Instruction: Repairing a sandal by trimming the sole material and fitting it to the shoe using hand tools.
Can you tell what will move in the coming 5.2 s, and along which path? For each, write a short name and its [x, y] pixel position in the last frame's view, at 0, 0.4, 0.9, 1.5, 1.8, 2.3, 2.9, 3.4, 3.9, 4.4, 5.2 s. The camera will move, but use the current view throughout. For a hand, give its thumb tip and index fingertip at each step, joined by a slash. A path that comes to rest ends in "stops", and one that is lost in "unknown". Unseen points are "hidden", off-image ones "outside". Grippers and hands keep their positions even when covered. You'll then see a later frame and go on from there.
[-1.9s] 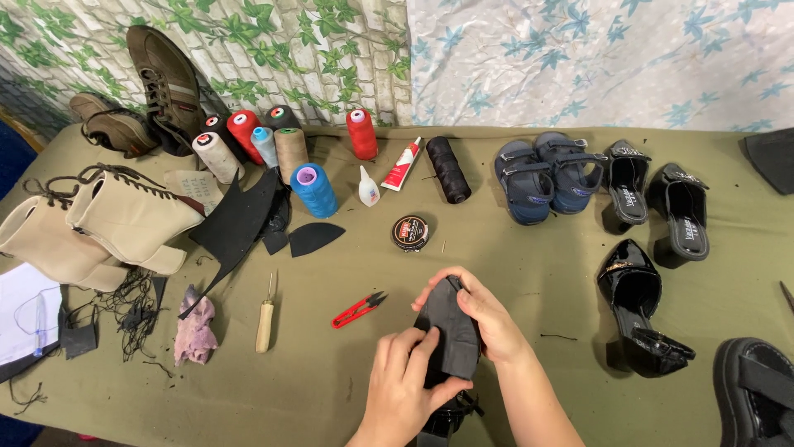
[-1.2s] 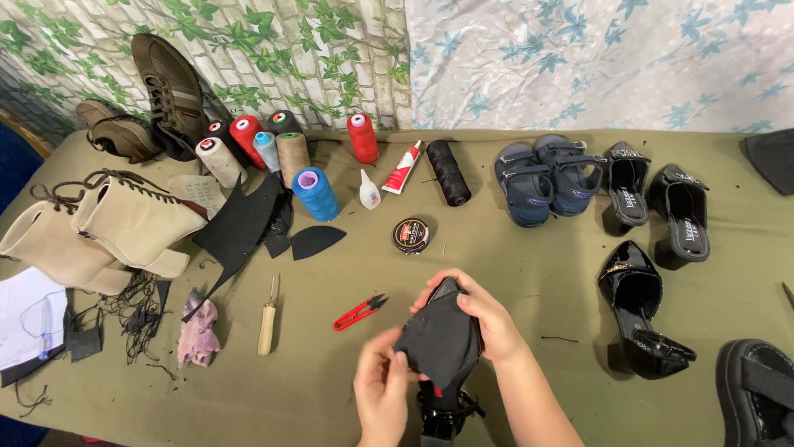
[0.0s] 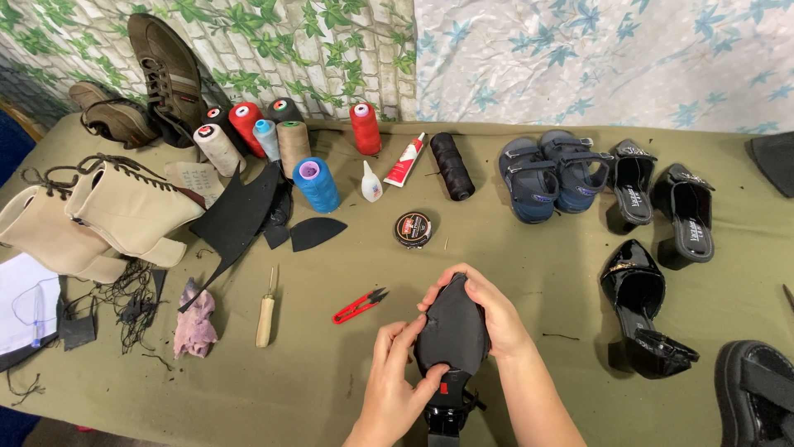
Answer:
black patent heeled sandal: [449, 375] [453, 373] [452, 371] [447, 371] [447, 375] [448, 376] [443, 375] [438, 371] [445, 390] [443, 398] [435, 391]
large pointed black rubber sole piece: [452, 329] [455, 323] [449, 324] [447, 328] [450, 333] [452, 332] [450, 330] [444, 325] [443, 347] [439, 356] [448, 360]
left hand: [442, 365]/[423, 321] [458, 375]/[465, 349] [439, 373]/[441, 354] [429, 371]/[412, 337] [435, 373]/[419, 343] [436, 371]/[422, 340] [434, 365]/[420, 326] [422, 354]/[416, 321] [444, 400]/[440, 366] [446, 405]/[437, 376] [457, 407]/[452, 383]
right hand: [464, 282]/[442, 289] [464, 282]/[445, 288] [465, 282]/[442, 285] [468, 277]/[435, 284] [463, 286]/[436, 292] [459, 288]/[439, 296] [461, 289]/[442, 292] [455, 281]/[439, 285] [455, 315]/[429, 312] [450, 327]/[428, 323] [450, 340]/[426, 325]

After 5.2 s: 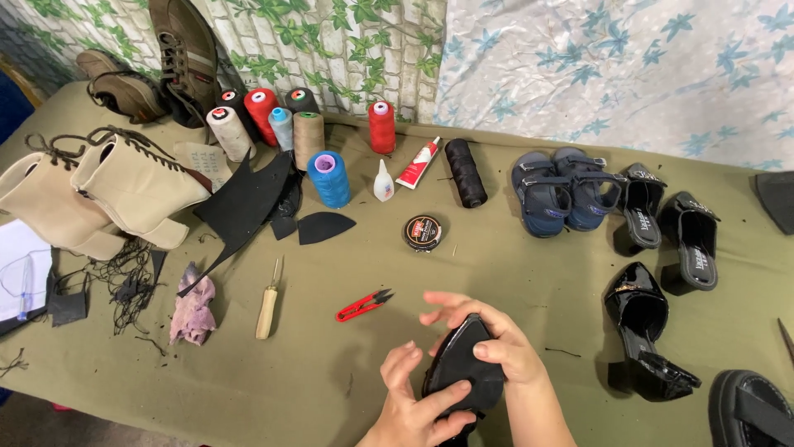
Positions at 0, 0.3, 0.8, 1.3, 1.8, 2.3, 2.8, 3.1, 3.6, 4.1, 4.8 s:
black patent heeled sandal: [459, 397] [455, 390] [461, 384] [460, 384] [456, 379] [458, 384] [456, 388] [463, 375] [464, 377] [466, 375] [480, 386]
large pointed black rubber sole piece: [468, 366] [474, 357] [475, 341] [470, 337] [465, 333] [473, 339] [469, 349] [457, 345] [459, 345] [456, 340] [481, 340]
left hand: [471, 414]/[467, 389] [461, 419]/[474, 398] [444, 411]/[448, 386] [451, 376]/[436, 341] [437, 363]/[433, 331] [440, 366]/[449, 343] [433, 368]/[444, 347] [442, 384]/[445, 340] [457, 386]/[454, 347] [460, 382]/[451, 347] [469, 409]/[479, 378]
right hand: [477, 347]/[451, 330] [483, 339]/[463, 322] [481, 317]/[463, 300] [475, 310]/[461, 294] [470, 305]/[459, 291] [479, 318]/[469, 301] [477, 331]/[456, 310] [459, 318]/[457, 304] [457, 316]/[459, 308] [461, 312]/[462, 306] [493, 316]/[483, 308]

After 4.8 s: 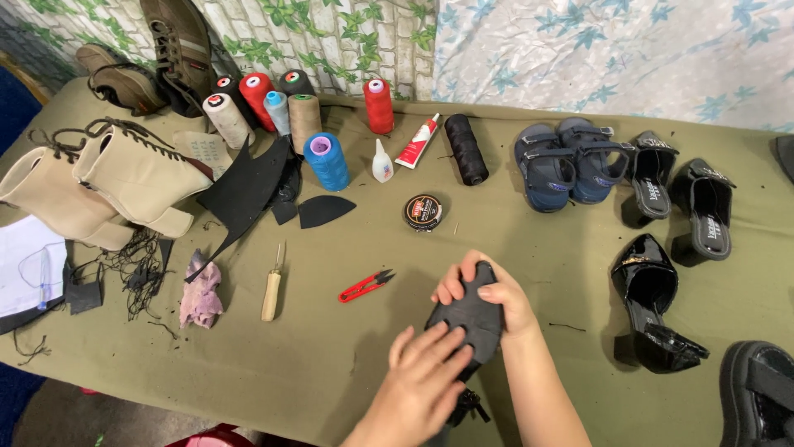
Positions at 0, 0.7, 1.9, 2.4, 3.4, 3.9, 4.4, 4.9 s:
black patent heeled sandal: [466, 360] [473, 360] [457, 362] [448, 356] [451, 363] [450, 355] [451, 349] [451, 370]
large pointed black rubber sole piece: [469, 315] [478, 314] [466, 313] [454, 309] [458, 319] [447, 306] [441, 305] [426, 347]
left hand: [459, 384]/[469, 353] [471, 394]/[467, 358] [444, 340]/[436, 300] [432, 334]/[421, 291] [431, 342]/[413, 292] [425, 351]/[445, 325] [440, 361]/[431, 321] [448, 391]/[419, 371]
right hand: [479, 291]/[471, 283] [488, 288]/[482, 282] [473, 290]/[468, 281] [461, 283]/[453, 276] [465, 294]/[460, 285] [450, 281]/[450, 272] [447, 276]/[449, 269] [459, 305]/[434, 313]

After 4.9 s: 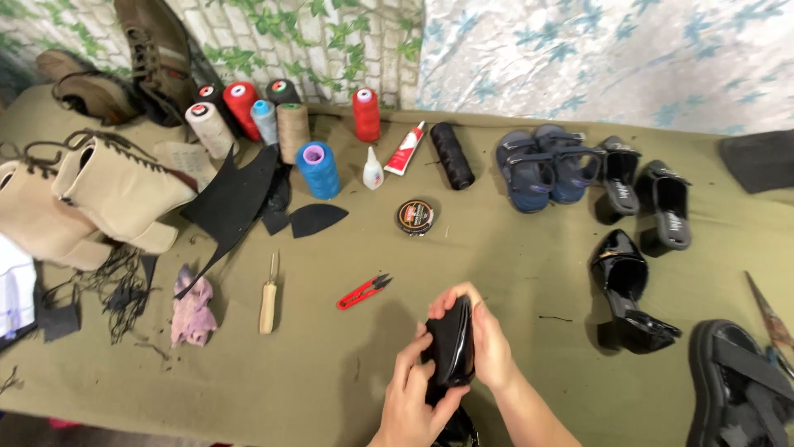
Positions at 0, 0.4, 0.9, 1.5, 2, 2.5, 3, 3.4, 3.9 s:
black patent heeled sandal: [457, 366] [446, 396] [468, 412] [528, 418] [588, 313] [589, 304] stops
large pointed black rubber sole piece: [442, 344] [429, 378] [453, 390] [462, 374] [446, 351] [445, 345] [448, 317] stops
left hand: [464, 384]/[436, 368] [452, 418]/[418, 399] [462, 435]/[440, 414] [435, 385]/[421, 392] [417, 422]/[420, 399] [406, 407]/[416, 392] [383, 301]/[370, 270] [371, 287]/[380, 269] [370, 285]/[381, 270]
right hand: [477, 302]/[450, 311] [427, 358]/[425, 346] [463, 379]/[459, 363] [535, 399]/[512, 347] [551, 228]/[563, 216] [458, 370]/[449, 332] [448, 340]/[463, 306] [540, 333]/[536, 301] [516, 307]/[514, 293]

